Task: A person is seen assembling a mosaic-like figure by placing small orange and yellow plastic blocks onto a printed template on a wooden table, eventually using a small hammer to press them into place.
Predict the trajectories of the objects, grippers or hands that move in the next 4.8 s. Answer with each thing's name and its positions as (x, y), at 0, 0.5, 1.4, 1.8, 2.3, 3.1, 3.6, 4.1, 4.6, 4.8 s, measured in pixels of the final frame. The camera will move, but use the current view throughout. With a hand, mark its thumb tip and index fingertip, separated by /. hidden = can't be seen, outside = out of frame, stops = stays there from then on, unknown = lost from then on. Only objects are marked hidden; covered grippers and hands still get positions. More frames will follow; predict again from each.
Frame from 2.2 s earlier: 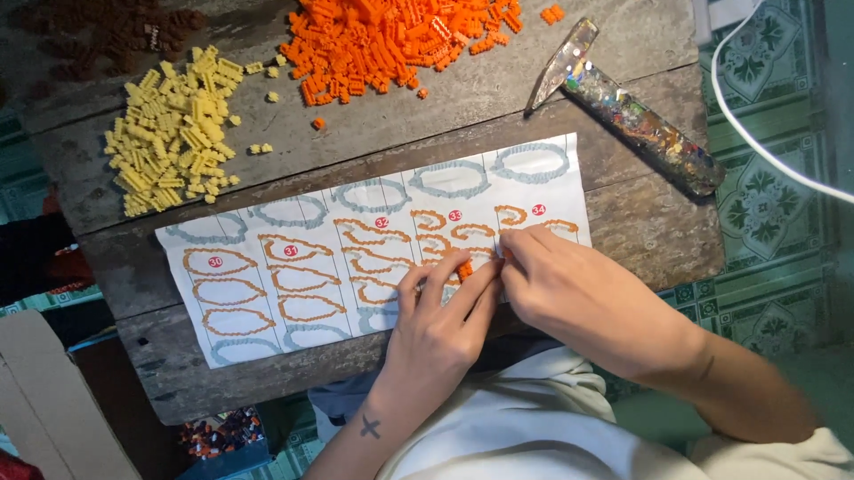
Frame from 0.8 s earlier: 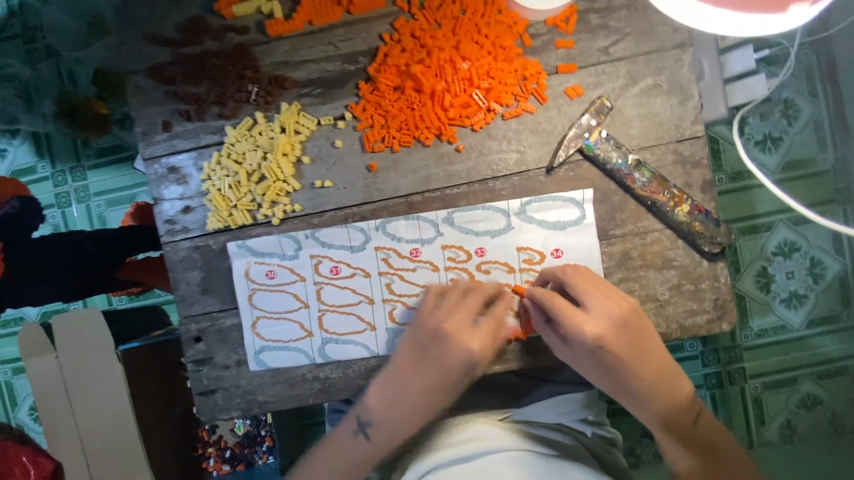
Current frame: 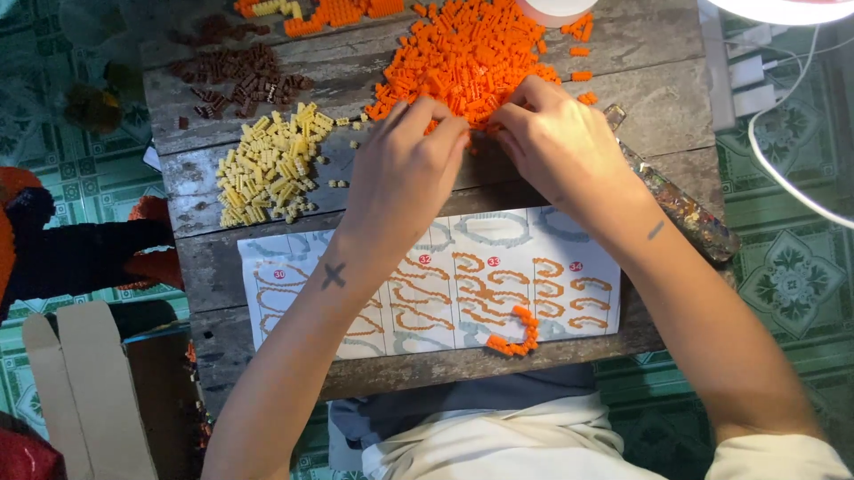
printed paper template sheet: (431, 284) (431, 284) (431, 284) (431, 284) (431, 284) (431, 284) (415, 272) (426, 273) stops
curved orange block assembly: (524, 332) (524, 332) (524, 332) (524, 332) (524, 332) (524, 332) (559, 327) (561, 319) (554, 314) (553, 314)
short orange block: hidden hidden (495, 172) (513, 265) (488, 266) (492, 268) (508, 283) (530, 295) stops
left hand: (461, 137)/(456, 135) (467, 277)/(468, 272) (485, 279)/(480, 263) (485, 270)/(477, 266) (484, 270)/(475, 268) (483, 267)/(473, 266) (488, 275)/(484, 281) (513, 284)/(499, 296) (522, 286)/(504, 296) (522, 288)/(505, 296)
right hand: (500, 135)/(504, 123) (476, 117)/(479, 105) (502, 169)/(491, 167) (525, 272)/(519, 266) (497, 276)/(495, 267) (519, 292)/(520, 280) (575, 311)/(573, 303) (549, 307)/(554, 306) (545, 302)/(549, 303) (544, 302)/(548, 303)

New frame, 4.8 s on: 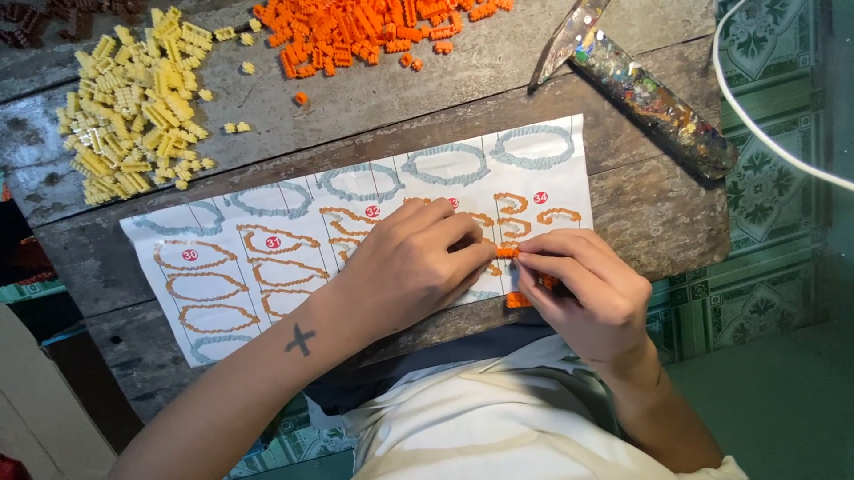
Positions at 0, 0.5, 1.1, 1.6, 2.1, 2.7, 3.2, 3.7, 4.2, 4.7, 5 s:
printed paper template sheet: (364, 241) (364, 241) (364, 241) (364, 241) (364, 241) (364, 241) (364, 241) (364, 241) (341, 252) stops
curved orange block assembly: (532, 281) (522, 286) (532, 292) (540, 288) (537, 288) (538, 292) (565, 297) (573, 268) (520, 268) (496, 291) (496, 291)
short orange block: (506, 252) (503, 252) (504, 256) (504, 255) (504, 255) (493, 263) (516, 262) (536, 235) (489, 237) hidden hidden
left hand: (492, 246)/(472, 257) (490, 250)/(477, 255) (491, 258)/(482, 262) (487, 260)/(483, 259) (487, 257)/(483, 259) (424, 70)/(437, 56) (408, 93)/(437, 91) (457, 259)/(469, 263) (436, 263)/(448, 261) (449, 254)/(450, 253) (449, 254)/(450, 252)
right hand: (518, 259)/(524, 261) (524, 252)/(517, 261) (516, 266)/(522, 270) (518, 261)/(518, 263) (522, 256)/(517, 263) (518, 274)/(531, 274) (547, 276)/(535, 268) (560, 248)/(548, 243) (508, 238)/(498, 243) (483, 253)/(468, 256) (483, 253)/(467, 255)

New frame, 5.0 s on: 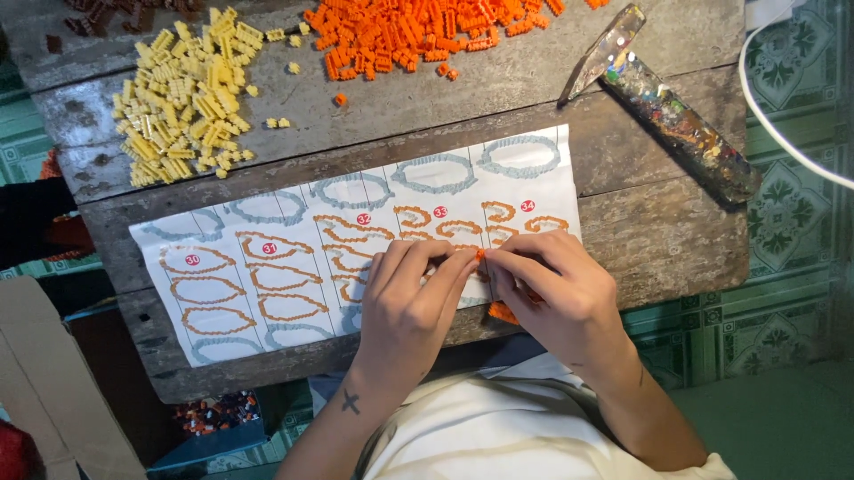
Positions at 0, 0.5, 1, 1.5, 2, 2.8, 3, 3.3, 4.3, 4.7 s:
curved orange block assembly: (514, 293) (507, 296) (519, 288) (525, 295) (548, 287) (518, 263) (511, 263) (505, 264) stops
left hand: (469, 256)/(470, 254) (471, 257)/(473, 252) (454, 263)/(459, 244) (415, 85)/(410, 86) (402, 74)/(413, 67) (483, 271)/(485, 260) (480, 272)/(487, 263) stops
right hand: (502, 257)/(486, 258) (501, 262)/(487, 258) (522, 261)/(503, 249) (503, 269)/(504, 256) (537, 256)/(533, 246) (523, 262)/(516, 265) (515, 261)/(508, 269) (511, 259)/(503, 270) stops

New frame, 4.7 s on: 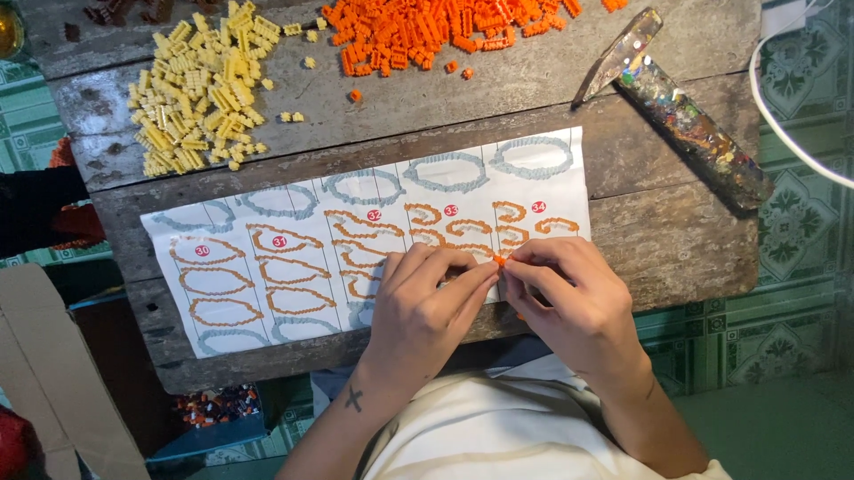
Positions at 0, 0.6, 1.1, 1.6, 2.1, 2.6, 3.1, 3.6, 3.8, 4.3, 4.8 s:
curved orange block assembly: (508, 267) (532, 271) (523, 295) (525, 247) (577, 234) (564, 222) (566, 211) (562, 209) (562, 208) (565, 209) (537, 233)
left hand: (491, 276)/(495, 267) (490, 275)/(495, 268) (427, 203)/(428, 188) (417, 84)/(433, 76) (538, 197)/(542, 192) (494, 222)/(503, 205) (497, 232)/(504, 221) (498, 234)/(502, 224) (497, 236)/(500, 228) (496, 234)/(500, 230) (449, 110)/(461, 89)
right hand: (515, 265)/(509, 272) (517, 262)/(505, 266) (507, 268)/(510, 259) (533, 246)/(537, 243) (551, 206)/(549, 196) (575, 231)/(573, 224) (539, 254)/(535, 245) (521, 248)/(521, 247) (522, 247)/(520, 245) (523, 245)/(516, 239) (523, 238)/(524, 238)

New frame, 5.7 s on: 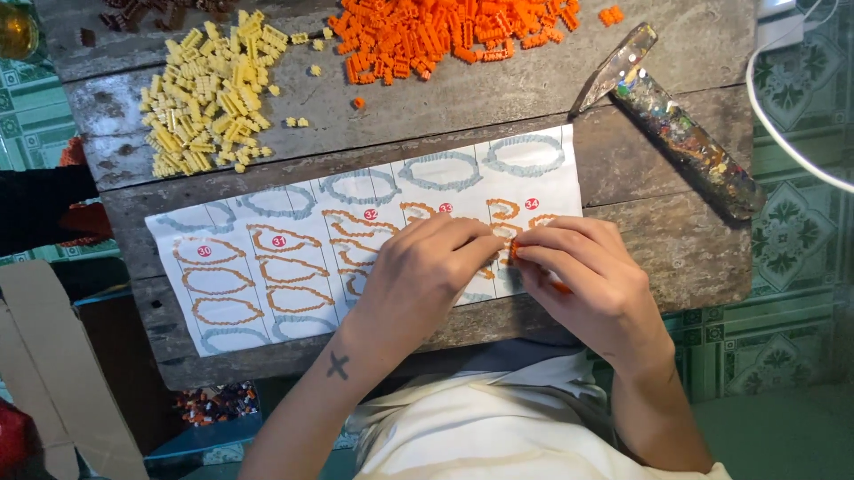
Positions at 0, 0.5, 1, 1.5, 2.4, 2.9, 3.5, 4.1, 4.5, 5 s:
printed paper template sheet: (371, 241) (371, 241) (371, 241) (371, 241) (371, 241) (400, 249) (412, 257) stops
curved orange block assembly: (540, 267) (537, 263) (536, 262) (535, 262) (558, 248) (575, 210) (538, 189) (543, 181) stops
tiny orange block: hidden (498, 242) (497, 244) (497, 244) (502, 250) (528, 195) (488, 177) (494, 167) hidden hidden
left hand: (475, 252)/(498, 244) (491, 246)/(489, 241) (491, 245)/(491, 242) (492, 246)/(493, 240) (431, 260)/(437, 243) (455, 271)/(464, 249) (313, 162)/(307, 133) (346, 165)/(346, 147) (402, 244)/(397, 229) (421, 246)/(410, 234)
right hand: (518, 259)/(525, 255) (512, 253)/(516, 250) (510, 252)/(511, 249) (509, 252)/(510, 248) (551, 236)/(547, 221) (582, 195)/(583, 188) (543, 187)/(534, 166) (552, 170)/(553, 150) (575, 223)/(572, 216) (574, 234)/(568, 226)

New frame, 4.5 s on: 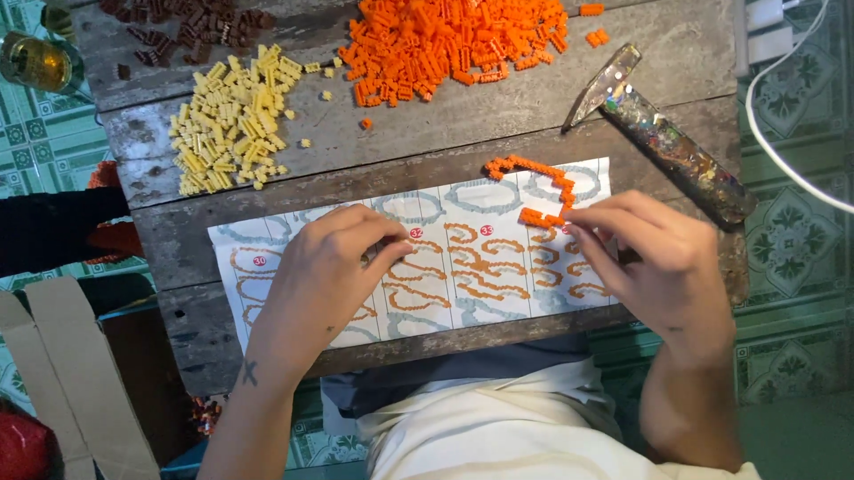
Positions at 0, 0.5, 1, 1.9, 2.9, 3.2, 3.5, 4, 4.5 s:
left hand: (410, 251)/(405, 237) (428, 253)/(418, 242) (415, 240)/(412, 221) (290, 139)/(279, 137) (393, 223)/(414, 208) (274, 100)/(277, 87) (309, 83)/(304, 60) (310, 79)/(307, 76) (389, 191)/(394, 176)

